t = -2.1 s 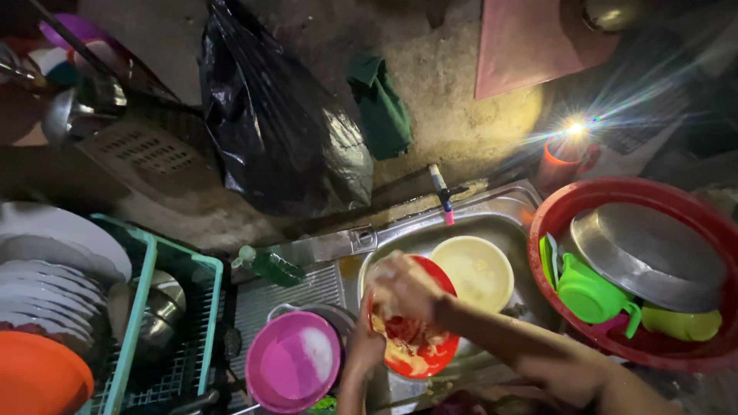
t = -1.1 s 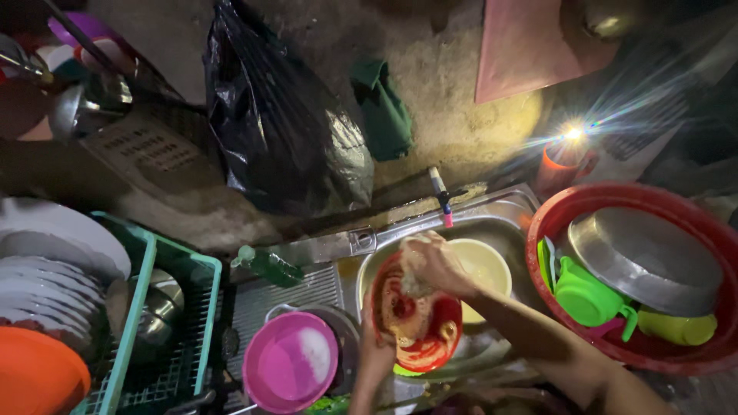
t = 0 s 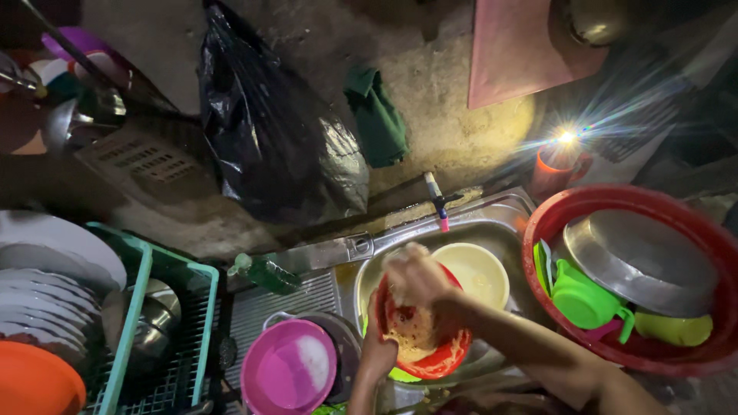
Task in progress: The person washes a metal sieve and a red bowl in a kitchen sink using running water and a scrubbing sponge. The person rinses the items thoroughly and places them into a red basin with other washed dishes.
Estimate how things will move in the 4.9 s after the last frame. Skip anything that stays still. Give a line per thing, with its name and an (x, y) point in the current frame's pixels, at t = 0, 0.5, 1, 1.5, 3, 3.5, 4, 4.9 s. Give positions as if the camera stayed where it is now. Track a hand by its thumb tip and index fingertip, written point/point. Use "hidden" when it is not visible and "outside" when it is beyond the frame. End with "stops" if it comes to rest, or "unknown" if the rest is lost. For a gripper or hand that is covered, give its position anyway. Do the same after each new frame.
red plastic bowl: (421, 320) (419, 314) (430, 318) (417, 316) (426, 318) (424, 303) (420, 312) (421, 312)
soapy scrubbing sponge: (404, 277) (413, 271) (384, 311) (411, 263) (398, 280) (396, 313) (400, 317) (402, 298)
left hand: (393, 335)/(382, 296) (398, 330)/(383, 299) (389, 344)/(384, 310) (396, 334)/(375, 292) (399, 337)/(379, 294) (366, 296)/(385, 291) (357, 299)/(382, 291) (372, 303)/(383, 291)
right hand: (400, 299)/(393, 269) (403, 279)/(400, 256) (379, 331)/(367, 323) (399, 264)/(394, 246) (402, 305)/(389, 298) (387, 317)/(373, 299) (387, 322)/(373, 299) (408, 312)/(385, 288)

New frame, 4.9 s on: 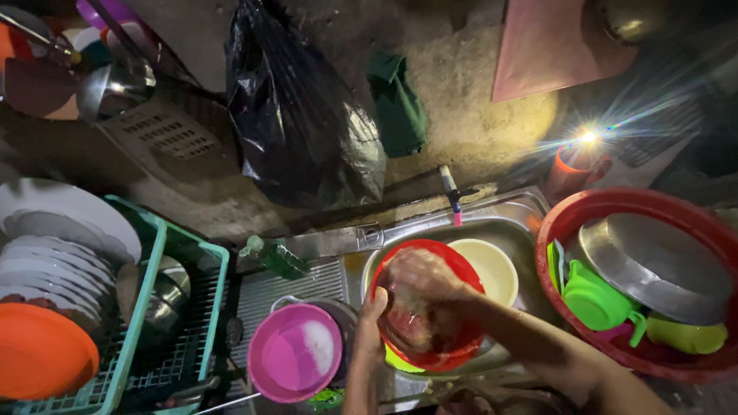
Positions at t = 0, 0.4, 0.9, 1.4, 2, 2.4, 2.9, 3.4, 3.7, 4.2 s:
red plastic bowl: (428, 305) (427, 298) (412, 298) (386, 295) (377, 280) (372, 276) (394, 276) (397, 272) (411, 284) (435, 291)
soapy scrubbing sponge: (408, 290) (406, 317) (413, 317) (452, 310) (438, 320) (426, 326) (394, 286) (352, 235) (356, 247) (356, 247)
lime green plastic bowl: (401, 361) (401, 361) (401, 361) (401, 361) (401, 361) (401, 361) (373, 283) (353, 229) (352, 245) (352, 245)
left hand: (379, 294)/(389, 282) (382, 295)/(385, 282) (377, 298)/(371, 278) (370, 304)/(357, 290) (354, 289)/(343, 277) (347, 285)/(339, 276) (348, 289)/(359, 278) (354, 282)/(362, 272) (390, 285)/(378, 268) (409, 285)/(408, 275)
right hand: (415, 305)/(393, 280) (400, 315)/(395, 298) (416, 295)/(412, 290) (446, 289)/(436, 294) (442, 304)/(435, 304) (455, 298)/(456, 295) (443, 283)/(438, 276) (410, 281)/(402, 283) (469, 257)/(472, 258) (450, 280)/(441, 280)

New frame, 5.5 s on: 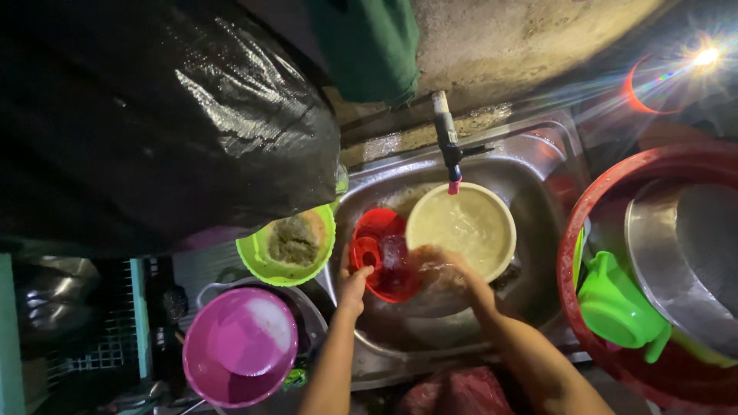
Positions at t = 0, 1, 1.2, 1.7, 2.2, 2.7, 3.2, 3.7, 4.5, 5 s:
red plastic bowl: (385, 256) (407, 249) (430, 236) (431, 247) (453, 250) (461, 239) (464, 236) (437, 236) (439, 209) (394, 192)
black tap handle: (469, 151) (473, 164) (472, 165) (472, 165) (472, 165) (484, 158) (482, 159) (463, 160) stops
left hand: (371, 268)/(350, 242) (383, 258)/(367, 229) (394, 250)/(391, 249) (379, 233)/(390, 226) (411, 238)/(431, 240) (422, 256)/(425, 244) (421, 255)/(425, 242) (390, 216)/(399, 214) (405, 212)/(396, 203) (368, 216)/(359, 207)
right hand: (432, 244)/(422, 244) (473, 173)/(469, 163) (473, 207)/(481, 185) (439, 261)/(436, 254) (442, 280)/(437, 262) (502, 170)/(495, 164) (505, 170)/(496, 154) (451, 255)/(447, 252) (492, 200)/(479, 191) (432, 159)/(424, 165)

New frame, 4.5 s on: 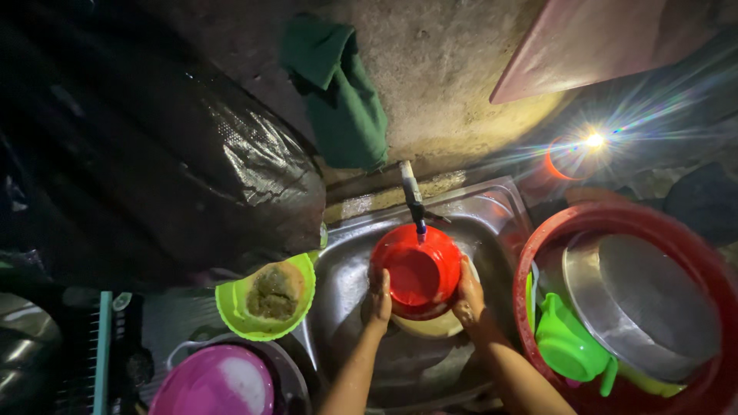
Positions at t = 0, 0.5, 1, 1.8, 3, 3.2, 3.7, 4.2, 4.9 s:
red plastic bowl: (416, 270) (373, 255) (411, 251) (418, 297) (421, 283) (412, 289) (404, 313) (424, 300) (424, 301)
left hand: (384, 274)/(376, 265) (349, 278)/(340, 270) (395, 270)/(376, 254) (436, 266)/(430, 249) (405, 278)/(381, 253) (368, 266)/(371, 266) (351, 282)/(380, 294) (389, 299)/(399, 280) (385, 310)/(390, 308)
right hand: (464, 260)/(452, 252) (407, 223)/(400, 229) (425, 257)/(435, 242) (464, 286)/(449, 283) (456, 274)/(437, 268) (452, 269)/(432, 267) (414, 291)/(427, 294) (462, 296)/(477, 271) (471, 286)/(467, 272)

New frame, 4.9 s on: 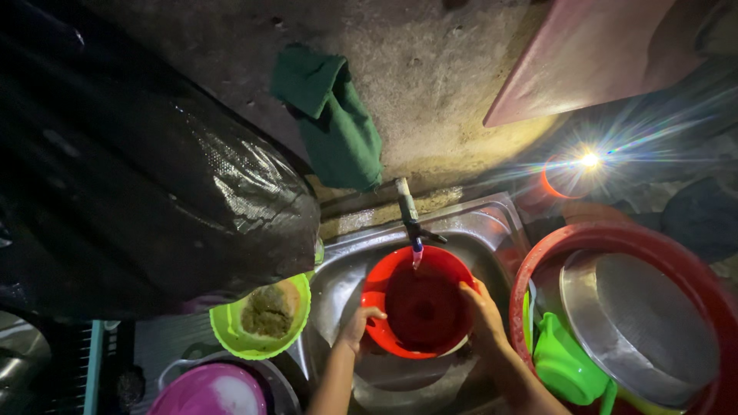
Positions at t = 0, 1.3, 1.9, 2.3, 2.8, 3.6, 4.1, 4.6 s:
red plastic bowl: (420, 302) (397, 291) (415, 294) (416, 295) (426, 279) (424, 285) (408, 296) (401, 289)
left hand: (381, 313)/(386, 312) (375, 300)/(362, 279) (381, 295)/(364, 268) (415, 290)/(413, 272) (422, 321)/(414, 325) (409, 320)/(402, 306) (365, 279)/(367, 272) (365, 298)/(368, 291)
right hand: (464, 285)/(460, 272) (384, 320)/(377, 305) (438, 315)/(452, 282) (433, 323)/(459, 278) (449, 304)/(465, 274) (450, 305)/(462, 280) (447, 313)/(439, 311) (390, 294)/(383, 282)

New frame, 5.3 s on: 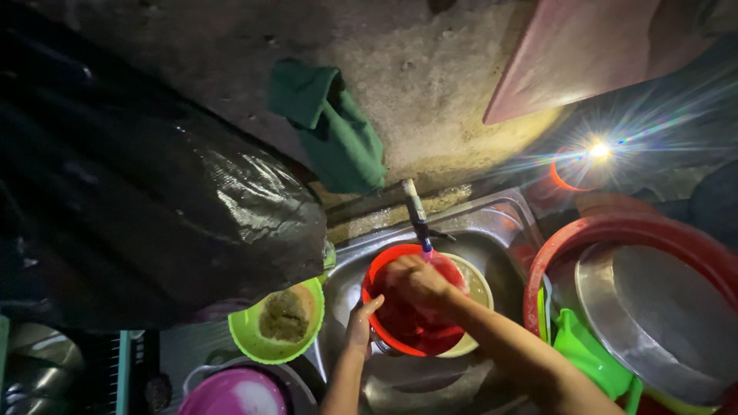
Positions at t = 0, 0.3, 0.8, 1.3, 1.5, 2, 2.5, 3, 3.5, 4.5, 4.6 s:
red plastic bowl: (414, 300) (407, 294) (410, 297) (420, 295) (419, 296) (421, 295) (415, 301) (420, 288) (396, 297) (416, 282) (403, 282)
left hand: (379, 298)/(385, 292) (377, 299)/(376, 282) (377, 303)/(378, 290) (388, 311)/(388, 294) (387, 313)/(388, 295) (389, 314)/(388, 294) (356, 295)/(384, 299) (411, 279)/(392, 258) (444, 277)/(430, 259) (368, 264)/(375, 268) (354, 269)/(362, 270)
right hand: (401, 288)/(397, 284) (396, 327)/(390, 322) (408, 299)/(411, 291) (403, 305)/(394, 290) (402, 312)/(396, 305) (423, 298)/(415, 282) (418, 314)/(416, 309) (463, 283)/(449, 279) (442, 275)/(439, 272) (452, 260)/(440, 260) (436, 259)/(425, 261)

